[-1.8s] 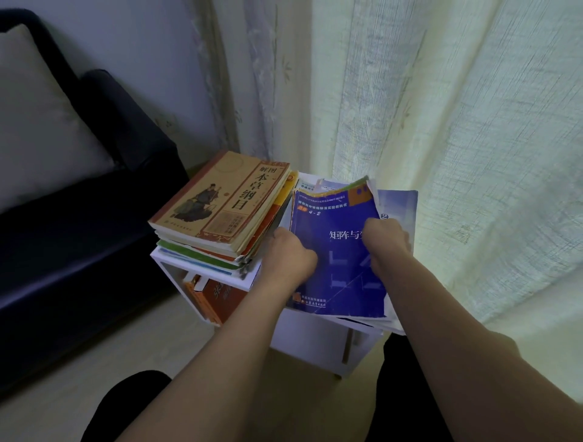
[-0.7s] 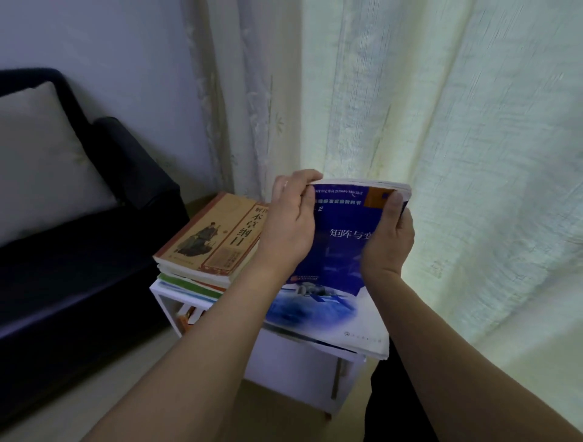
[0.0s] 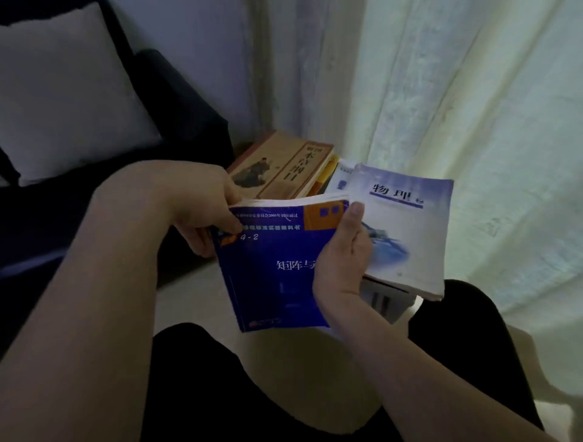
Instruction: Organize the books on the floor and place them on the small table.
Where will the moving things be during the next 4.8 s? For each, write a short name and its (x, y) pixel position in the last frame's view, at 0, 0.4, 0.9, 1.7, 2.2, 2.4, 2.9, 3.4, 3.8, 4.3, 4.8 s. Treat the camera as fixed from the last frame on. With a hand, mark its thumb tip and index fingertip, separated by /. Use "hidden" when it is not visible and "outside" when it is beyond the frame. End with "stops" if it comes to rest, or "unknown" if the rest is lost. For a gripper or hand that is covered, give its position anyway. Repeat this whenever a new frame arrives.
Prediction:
bunch of thin books with dark blue cover: (284, 266) (276, 298) (276, 279) (270, 264) (270, 266) (269, 269) (265, 272) stops
left hand: (238, 224)/(247, 225) (240, 285)/(240, 288) (248, 267)/(248, 272) (243, 262)/(243, 263) (239, 263)/(240, 263) (241, 259)/(242, 266) (236, 263)/(240, 269) (238, 262)/(243, 270) (237, 264)/(241, 270) (236, 264)/(241, 270) (227, 253)/(232, 254)
right hand: (352, 204)/(319, 221) (307, 269)/(292, 277) (288, 264)/(290, 271) (251, 242)/(250, 251) (250, 238)/(258, 243) (248, 242)/(254, 246) (244, 250)/(250, 248) (244, 251)/(249, 249) (245, 248)/(247, 249) (245, 248)/(248, 249) (237, 261)/(252, 247)

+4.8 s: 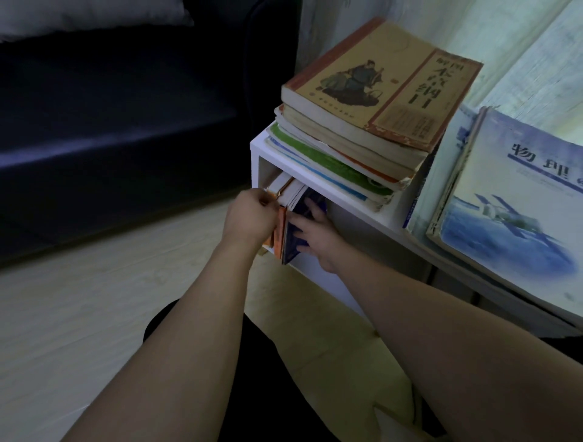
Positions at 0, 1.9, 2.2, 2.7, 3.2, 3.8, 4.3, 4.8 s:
bunch of thin books with dark blue cover: (295, 230) (301, 225) (300, 226) (315, 227) (381, 283) stops
lavender physics textbook with satellite cover: (521, 210) (521, 210) (521, 210) (521, 210) (521, 210) (509, 215) (526, 208) (494, 230)
left hand: (272, 201)/(280, 204) (285, 240)/(277, 235) (284, 241)/(278, 236) (276, 249)/(277, 244) (387, 197)/(401, 204) (514, 195)/(480, 167) (564, 155)/(563, 129) (494, 173)/(490, 144)
right hand: (284, 215)/(301, 198) (300, 189)/(305, 200) (297, 193)/(303, 197) (319, 230)/(317, 228) (449, 253)/(427, 265) outside outside outside

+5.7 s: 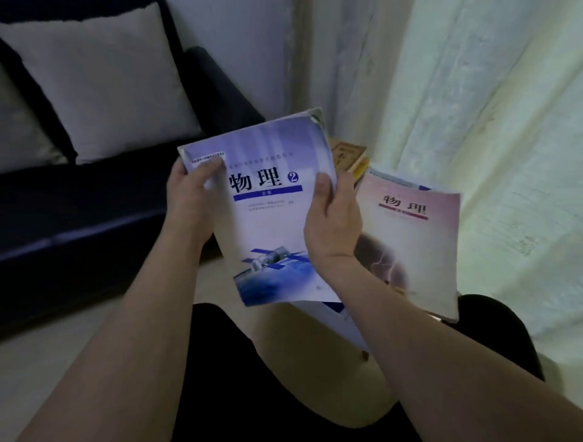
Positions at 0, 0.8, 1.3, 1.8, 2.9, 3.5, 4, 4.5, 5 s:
lavender physics textbook with satellite cover: (266, 210) (288, 323) (257, 267) (265, 260) (276, 253) (277, 255) (261, 234) stops
pink physics textbook with lightning cover: (405, 242) (405, 242) (405, 242) (405, 242) (405, 242) (405, 242) (405, 242) (405, 242) (390, 242)
left hand: (224, 164)/(216, 153) (263, 294)/(265, 288) (242, 256)/(240, 250) (256, 244)/(254, 240) (254, 243)/(255, 246) (261, 235)/(258, 243) (250, 242)/(251, 247) (321, 191)/(328, 192) (364, 237)/(358, 232)
right hand: (323, 172)/(322, 186) (312, 295)/(312, 285) (286, 279)/(290, 276) (282, 239)/(274, 239) (272, 278)/(266, 278) (272, 277)/(271, 276) (284, 279)/(282, 276) (367, 237)/(356, 238) (418, 252)/(447, 241)

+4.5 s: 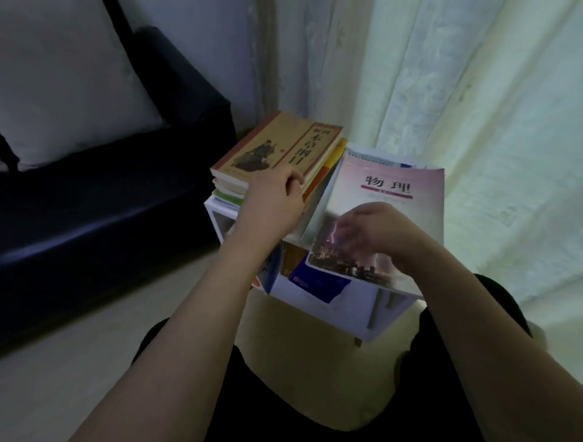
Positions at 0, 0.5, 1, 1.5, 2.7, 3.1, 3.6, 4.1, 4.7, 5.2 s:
pink physics textbook with lightning cover: (383, 223) (376, 226) (340, 192) (259, 289) (257, 258) (258, 251) (257, 251) (254, 252) (258, 247) (258, 247)
pale blue math textbook with torn cover: (321, 208) (321, 208) (321, 208) (321, 208) (321, 208) (321, 208) (321, 208) (321, 208) (376, 210) (378, 191)
left hand: (296, 178)/(305, 179) (348, 224)/(342, 220) (302, 168)/(301, 168) (212, 254)/(216, 244) (237, 261)/(230, 238) (237, 248)/(238, 241) (234, 250)/(236, 239) (243, 269)/(243, 271) (340, 231)/(317, 226) (336, 217)/(326, 216)
right hand: (351, 224)/(340, 226) (406, 235)/(434, 220) (420, 207)/(413, 198) (300, 293)/(291, 283) (258, 268)/(252, 262) (262, 255)/(254, 251) (263, 260)/(258, 252) (284, 278)/(286, 277) (329, 284)/(321, 283) (401, 225)/(400, 248)

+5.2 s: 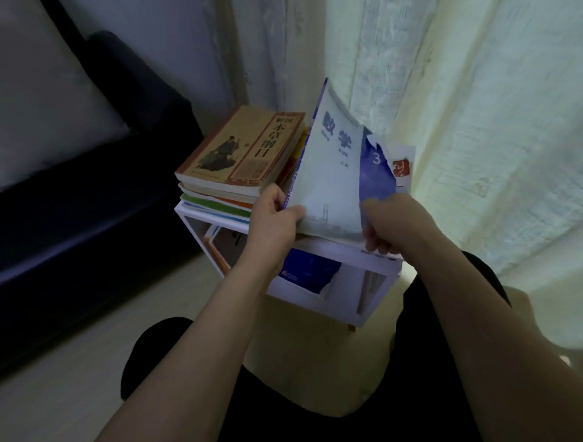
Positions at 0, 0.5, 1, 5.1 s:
pale blue math textbook with torn cover: (343, 178) (299, 161) (245, 271) (228, 247)
left hand: (301, 209)/(290, 209) (254, 226)/(250, 195) (201, 251)/(201, 246) (215, 238)/(221, 244)
right hand: (366, 209)/(367, 233) (349, 143)/(343, 159) (279, 263)/(274, 255) (254, 262)/(253, 268)

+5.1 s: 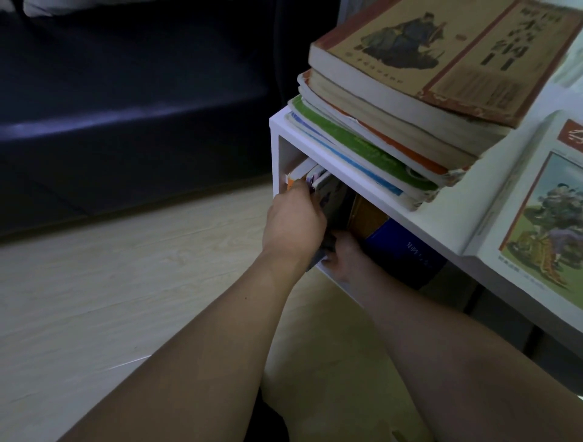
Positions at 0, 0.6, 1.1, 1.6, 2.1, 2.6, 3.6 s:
bunch of thin books with dark blue cover: (401, 248) (401, 248) (396, 252) (383, 284) (369, 269) (366, 267) (362, 268)
pale blue math textbook with torn cover: (332, 211) (338, 221) (338, 221) (338, 221) (338, 221) (344, 219) (336, 226)
left hand: (309, 188)/(312, 198) (351, 252)/(351, 251) (360, 255)/(350, 244) (342, 301)/(345, 304) (344, 261)/(344, 249) (345, 250)/(341, 235) (328, 268)/(314, 254)
right hand: (327, 231)/(320, 236) (375, 257)/(366, 258) unknown

